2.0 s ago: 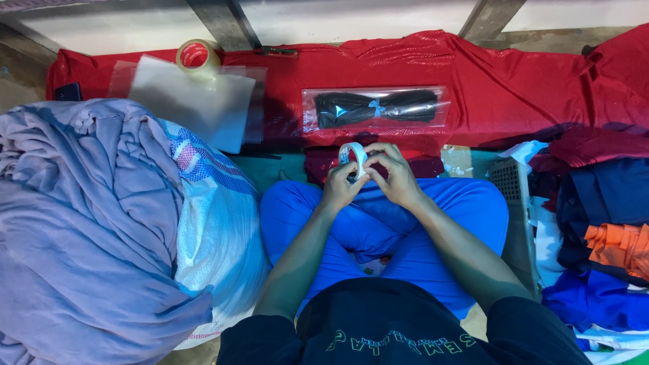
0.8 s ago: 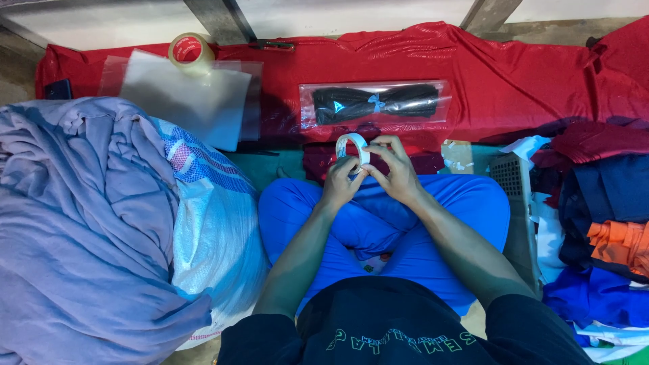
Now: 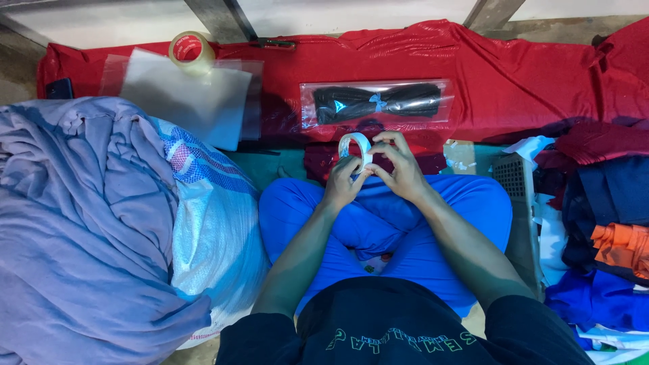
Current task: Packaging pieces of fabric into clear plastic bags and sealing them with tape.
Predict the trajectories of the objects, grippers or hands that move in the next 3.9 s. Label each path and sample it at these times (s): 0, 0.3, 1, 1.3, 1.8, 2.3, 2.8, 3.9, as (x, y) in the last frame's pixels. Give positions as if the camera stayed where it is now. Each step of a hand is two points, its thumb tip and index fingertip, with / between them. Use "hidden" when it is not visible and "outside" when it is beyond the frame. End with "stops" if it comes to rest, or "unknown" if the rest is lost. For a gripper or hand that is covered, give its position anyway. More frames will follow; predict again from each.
white double-sided tape roll: (355, 150) (355, 149) (368, 166) (369, 178) (355, 175) (329, 164) (331, 153) (347, 171)
red and green thread snips: (276, 43) (276, 43) (276, 43) (276, 43) (276, 43) (276, 43) (276, 43) (417, 160)
left hand: (372, 167)/(361, 172) (370, 167)/(361, 172) (369, 171)/(356, 134) (379, 178)/(377, 160) (363, 166)/(364, 164) (327, 150)/(338, 152) (334, 141)/(345, 144) (349, 157)/(360, 157)
right hand: (368, 163)/(368, 151) (367, 164)/(371, 143) (377, 151)/(379, 152) (376, 150)/(377, 146) (353, 143)/(348, 118) (316, 93)/(311, 86) (286, 64)/(287, 50) (407, 175)/(405, 167)

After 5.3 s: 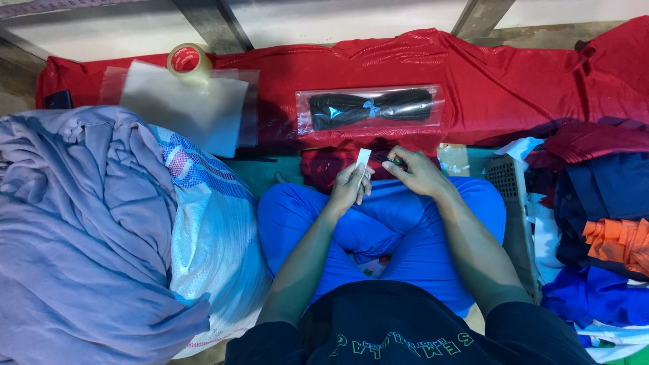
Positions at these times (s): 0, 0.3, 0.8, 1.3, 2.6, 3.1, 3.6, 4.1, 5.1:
white double-sided tape roll: (359, 174) (361, 176) (363, 177) (364, 176) (363, 177) (357, 177) (347, 169) (273, 119) (250, 65)
red and green thread snips: (396, 161) (392, 161) (388, 161) (388, 162) (393, 155) (410, 141) (415, 136) (470, 107) (452, 95)
small piece of white tape: hidden hidden hidden hidden (379, 147) (403, 127) (412, 120) (471, 91) (444, 80)
left hand: (361, 164)/(372, 171) (365, 167)/(375, 173) (367, 168)/(376, 176) (366, 168)/(376, 176) (369, 169)/(376, 178) (360, 167)/(370, 162) (350, 164)/(356, 157) (284, 120)/(270, 106) (313, 71)/(309, 62)
right hand: (387, 166)/(391, 166) (385, 167)/(388, 170) (384, 167)/(390, 172) (383, 167)/(390, 173) (384, 161)/(393, 164) (403, 150)/(413, 142) (410, 147)/(418, 137) (464, 120)/(476, 112) (447, 105)/(453, 87)

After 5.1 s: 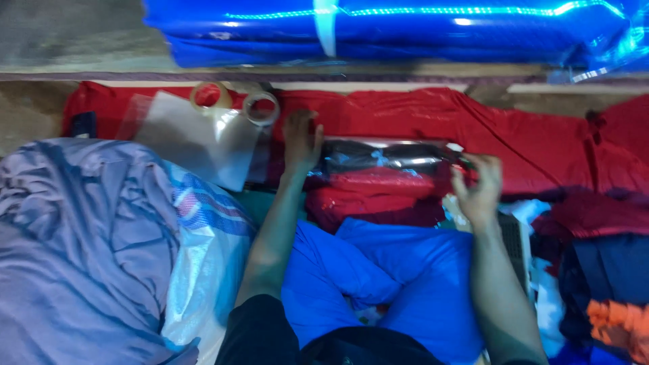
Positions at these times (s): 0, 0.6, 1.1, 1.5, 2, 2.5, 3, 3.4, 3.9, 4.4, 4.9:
red and green thread snips: (461, 160) (391, 195) (466, 168) (486, 157) (490, 166) stops
clear plastic bag with rolled black fabric: (383, 160) (383, 160) (383, 160) (383, 160) (383, 160) (374, 160) (376, 148) (375, 146) (374, 152) (372, 149) (370, 134)
small piece of white tape: (454, 147) (379, 194) (363, 178) (370, 185) (382, 204) (421, 182) (458, 160) (456, 160) (449, 165) (435, 170) (423, 175)
left hand: (321, 125)/(317, 115) (375, 193)/(376, 190) (362, 181)/(361, 178) (370, 190)/(368, 184) (379, 205)/(383, 199) (352, 186)/(361, 162) (348, 163)/(369, 138) (351, 156)/(362, 133) (345, 149)/(356, 127) (367, 160)/(380, 131) (354, 185)/(354, 135)
right hand: (455, 171)/(463, 156) (398, 207)/(394, 196) (456, 179)/(479, 163) (473, 168)/(501, 157) (386, 206)/(385, 204) (431, 182)/(454, 164) (431, 184)/(458, 160) (432, 183)/(459, 161) (423, 183)/(453, 164) (415, 199)/(427, 174) (413, 197)/(426, 175)

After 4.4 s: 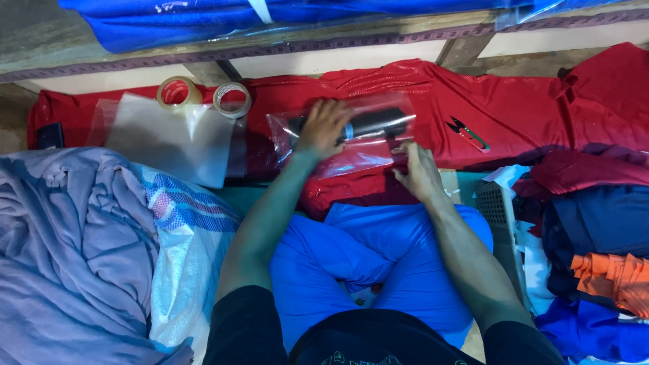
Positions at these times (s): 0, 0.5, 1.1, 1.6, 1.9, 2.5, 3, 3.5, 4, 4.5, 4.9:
clear plastic bag with rolled black fabric: (347, 132) (342, 116) (340, 129) (325, 135) (306, 139) (345, 198) (336, 131) (335, 143) stops
small piece of white tape: (408, 144) (398, 150) (405, 157) (382, 115) (358, 108) (393, 130) (440, 109) (402, 155) (359, 176) (355, 178) (344, 180)
left hand: (342, 143)/(351, 111) (331, 169)/(324, 118) (294, 174)/(300, 155) (289, 168)/(295, 166) (266, 178)/(263, 173) (287, 202)/(291, 198) (294, 163)/(296, 159) (305, 186)/(297, 174) (330, 176)/(334, 179) (333, 178)/(332, 176) (336, 177)/(341, 179)
right hand: (393, 175)/(401, 149) (391, 174)/(400, 150) (400, 165)/(407, 158) (378, 125)/(387, 113) (349, 118)/(363, 103) (372, 121)/(401, 128) (428, 119)/(442, 109) (397, 166)/(403, 155) (362, 176)/(363, 176) (358, 177)/(357, 177) (350, 183)/(348, 181)

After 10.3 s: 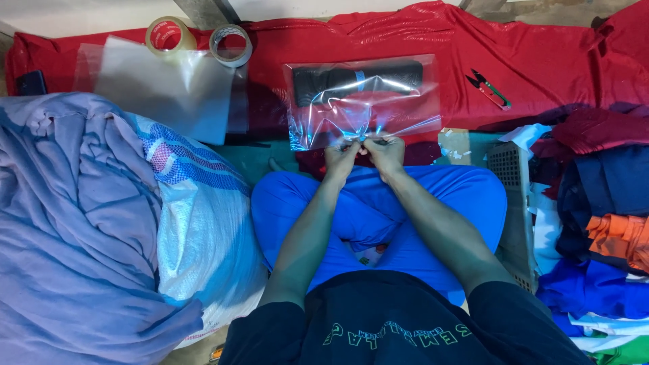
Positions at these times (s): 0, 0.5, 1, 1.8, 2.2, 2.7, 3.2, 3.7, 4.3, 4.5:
right hand: (364, 139)/(363, 138) (365, 138)/(366, 135) (369, 141)/(369, 132) (366, 140)/(372, 132) (368, 140)/(375, 133) (370, 139)/(374, 132) (369, 138)/(374, 134) (370, 135)/(378, 131) (370, 137)/(383, 130) (368, 138)/(385, 129)

